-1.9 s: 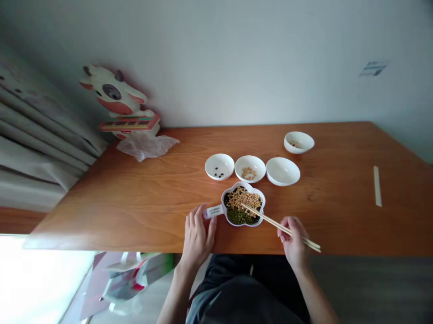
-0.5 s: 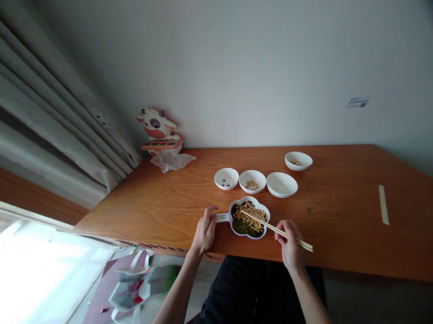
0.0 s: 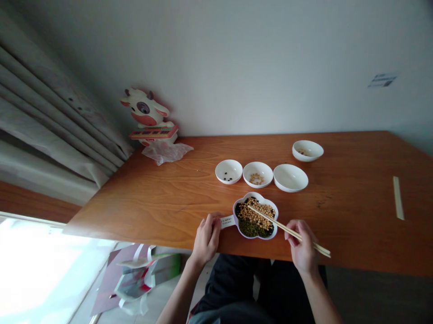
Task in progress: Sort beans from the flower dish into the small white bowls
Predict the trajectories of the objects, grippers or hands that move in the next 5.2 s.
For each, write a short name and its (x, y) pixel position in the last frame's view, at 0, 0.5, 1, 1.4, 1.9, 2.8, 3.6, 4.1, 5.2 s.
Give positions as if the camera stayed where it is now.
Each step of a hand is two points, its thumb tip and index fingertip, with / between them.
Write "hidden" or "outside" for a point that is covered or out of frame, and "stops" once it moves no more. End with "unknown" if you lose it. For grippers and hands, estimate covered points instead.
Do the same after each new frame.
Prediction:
pair of wooden chopsticks: (289, 230) (296, 235) (301, 234) (297, 235) (292, 243) (284, 245) (288, 246) (296, 211) (281, 245)
left hand: (220, 221)/(223, 218) (220, 229)/(225, 224) (220, 234)/(224, 226) (219, 232)/(223, 225) (219, 234)/(222, 227) stops
right hand: (297, 224)/(289, 220) (300, 230)/(293, 236) (311, 230)/(298, 232) (307, 229)/(294, 234) (300, 236)/(286, 243) (305, 246)/(276, 245) (306, 241)/(280, 247) (320, 210)/(293, 209) (296, 244)/(273, 245)

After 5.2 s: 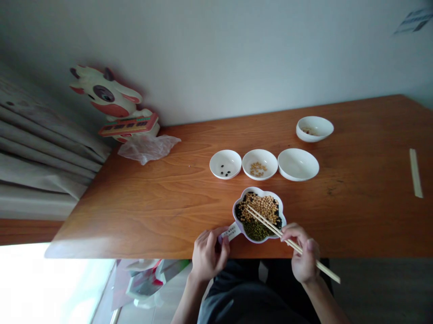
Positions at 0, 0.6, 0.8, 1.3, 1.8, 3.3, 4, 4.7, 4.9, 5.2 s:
pair of wooden chopsticks: (293, 244) (293, 244) (290, 241) (290, 238) (292, 238) (337, 247) (302, 182) (289, 175) (303, 174) (333, 174)
small white bowl with black beans: (225, 165) (225, 165) (225, 165) (225, 165) (225, 165) (225, 165) (225, 164) (225, 177) (225, 180) (225, 181)
left hand: (224, 239)/(226, 231) (225, 239)/(227, 231) (225, 239)/(227, 231) (226, 238)/(228, 230) (226, 237)/(228, 230) (225, 235)/(227, 229) (228, 186)/(227, 173) (228, 196)/(232, 191) (230, 205)/(231, 192) (228, 223)/(224, 226)
right hand: (312, 243)/(283, 243) (314, 244)/(283, 241) (308, 240)/(281, 240) (290, 235)/(282, 228) (290, 232)/(289, 218) (357, 242)/(332, 241) (309, 169)/(293, 181) (282, 157)/(279, 174) (307, 155)/(294, 177) (341, 159)/(318, 174)

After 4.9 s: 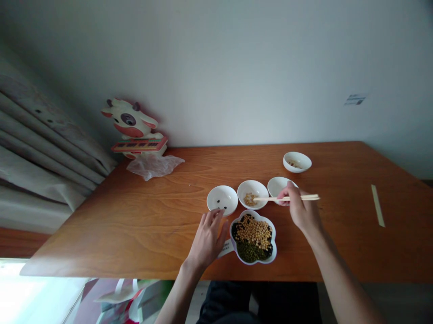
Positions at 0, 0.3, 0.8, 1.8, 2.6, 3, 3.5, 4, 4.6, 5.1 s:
pair of wooden chopsticks: (286, 199) (310, 201) (315, 206) (330, 232) (290, 257) (286, 256) (279, 251) (285, 255) stops
empty white bowl: (283, 190) (283, 190) (285, 192) (286, 201) stops
left hand: (225, 224)/(227, 212) (222, 242)/(218, 246) (221, 246)/(216, 255) (222, 249)/(217, 261) stops
right hand: (289, 184)/(280, 201) (314, 189)/(300, 201) (313, 190)/(302, 204) (335, 217)/(315, 226) (306, 251)/(281, 254) (304, 253)/(278, 254) (295, 247)/(272, 251) (305, 254)/(277, 254) (299, 253)/(275, 256) (304, 254)/(277, 255)

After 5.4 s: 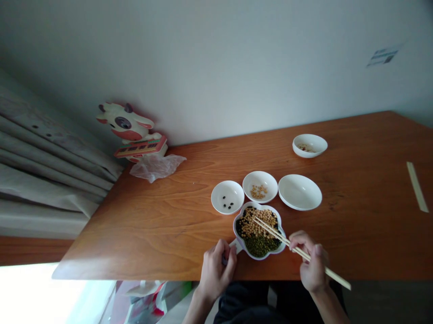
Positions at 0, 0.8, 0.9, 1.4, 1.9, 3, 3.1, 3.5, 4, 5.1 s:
pair of wooden chopsticks: (302, 253) (300, 249) (299, 249) (299, 249) (308, 253) (312, 266) (312, 265) (312, 268) (313, 267) (301, 256)
right hand: (321, 249)/(293, 252) (319, 247)/(291, 247) (316, 246)/(291, 248) (313, 243)/(290, 247) (334, 253)/(299, 251) (346, 277)/(305, 264) (342, 275)/(303, 261) (335, 272)/(300, 263) (339, 269)/(301, 262) (315, 252)/(291, 252)

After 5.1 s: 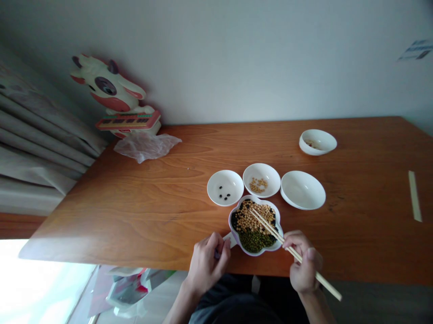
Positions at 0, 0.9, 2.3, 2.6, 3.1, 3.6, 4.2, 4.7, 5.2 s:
pair of wooden chopsticks: (296, 255) (297, 254) (314, 257) (316, 245) (291, 256) (290, 256) (295, 261) (289, 251) (298, 257)
right hand: (312, 253)/(285, 249) (324, 258)/(286, 250) (349, 263)/(303, 254) (355, 257)/(307, 239) (313, 258)/(280, 253) (311, 257)/(279, 254) (316, 261)/(282, 258) (307, 251)/(278, 249) (323, 259)/(285, 254)

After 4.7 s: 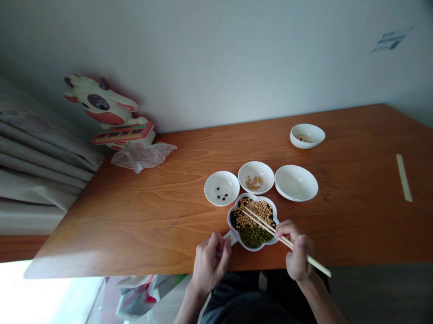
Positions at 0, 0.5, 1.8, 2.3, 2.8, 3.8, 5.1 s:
pair of wooden chopsticks: (287, 242) (296, 247) (288, 239) (328, 246) (291, 240) (285, 237) (323, 240)
right hand: (303, 240)/(277, 242) (319, 246)/(284, 246) (297, 230)/(278, 239) (362, 247)/(308, 237) (311, 235)/(283, 241) (301, 231)/(276, 236) (360, 240)/(303, 231)

